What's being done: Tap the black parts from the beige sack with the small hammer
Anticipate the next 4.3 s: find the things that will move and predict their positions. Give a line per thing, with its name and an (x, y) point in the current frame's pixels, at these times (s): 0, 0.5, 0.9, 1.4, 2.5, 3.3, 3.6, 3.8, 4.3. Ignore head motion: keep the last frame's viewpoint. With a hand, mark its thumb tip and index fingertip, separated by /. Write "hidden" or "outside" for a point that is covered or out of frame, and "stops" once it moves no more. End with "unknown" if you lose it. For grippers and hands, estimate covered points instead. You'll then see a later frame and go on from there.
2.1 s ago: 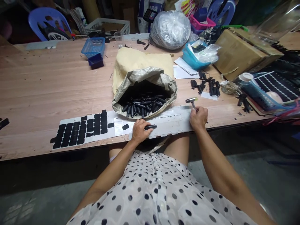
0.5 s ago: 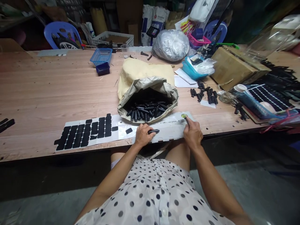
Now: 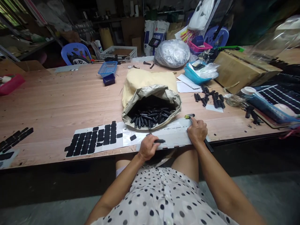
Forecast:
left hand: (159, 144)/(160, 142) (152, 158)/(153, 154) (156, 165)/(161, 165) (131, 120)/(132, 119) (155, 139)/(154, 136) (154, 139)/(154, 135) (154, 139)/(154, 136) (154, 138)/(154, 135) (156, 138)/(157, 136)
right hand: (192, 125)/(190, 119) (192, 125)/(190, 119) (192, 125)/(190, 119) (191, 125)/(189, 119) (192, 124)/(190, 118) (191, 124)/(191, 119) (192, 124)/(193, 120) (193, 126)/(193, 125) unknown

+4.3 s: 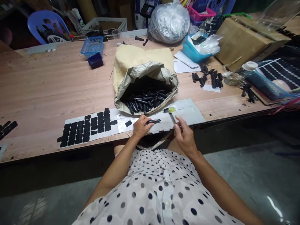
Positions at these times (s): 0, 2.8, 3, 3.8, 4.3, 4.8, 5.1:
left hand: (152, 123)/(152, 120) (168, 148)/(166, 142) (171, 153)/(172, 139) (172, 147)/(173, 144) unknown

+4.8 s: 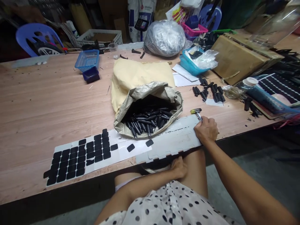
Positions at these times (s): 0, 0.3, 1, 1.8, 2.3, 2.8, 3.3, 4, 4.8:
small hammer with yellow tip: (199, 117) (198, 116) (195, 114) (182, 131) (169, 148) (169, 148) (168, 148) (188, 125) (187, 117)
black plastic part: hidden hidden (144, 136) (156, 142) (157, 141) (156, 141) (156, 141) (156, 141) hidden

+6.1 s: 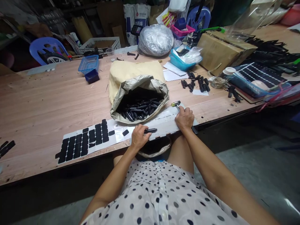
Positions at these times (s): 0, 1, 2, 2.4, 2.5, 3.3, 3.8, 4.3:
small hammer with yellow tip: (179, 109) (177, 109) (178, 108) (183, 109) (176, 119) (160, 130) (177, 110) (177, 106)
black plastic part: (150, 131) (148, 130) (148, 130) (150, 130) (150, 129) (150, 130) (149, 129) (158, 153)
left hand: (149, 133)/(149, 130) (147, 132)/(148, 129) (149, 132)/(148, 130) (150, 132)/(150, 129) (150, 131)/(150, 129) (151, 130)/(151, 129) (149, 131)/(148, 128) (156, 152)/(157, 149)
right hand: (179, 113)/(179, 108) (178, 112)/(178, 108) (178, 112)/(179, 109) (182, 115)/(180, 113) (177, 124)/(173, 121) (162, 135)/(156, 128) (177, 115)/(175, 110) (177, 108)/(178, 105)

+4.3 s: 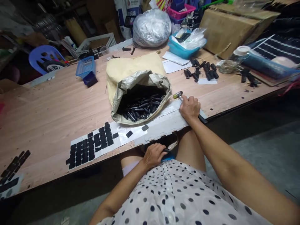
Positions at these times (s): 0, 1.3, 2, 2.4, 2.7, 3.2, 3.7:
left hand: (164, 150)/(165, 146) (149, 128)/(148, 125) stops

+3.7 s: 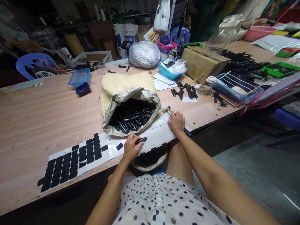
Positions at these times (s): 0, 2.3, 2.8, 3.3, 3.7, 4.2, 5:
small hammer with yellow tip: (169, 113) (176, 120) (176, 120) (176, 120) (175, 116) (168, 124) (152, 141)

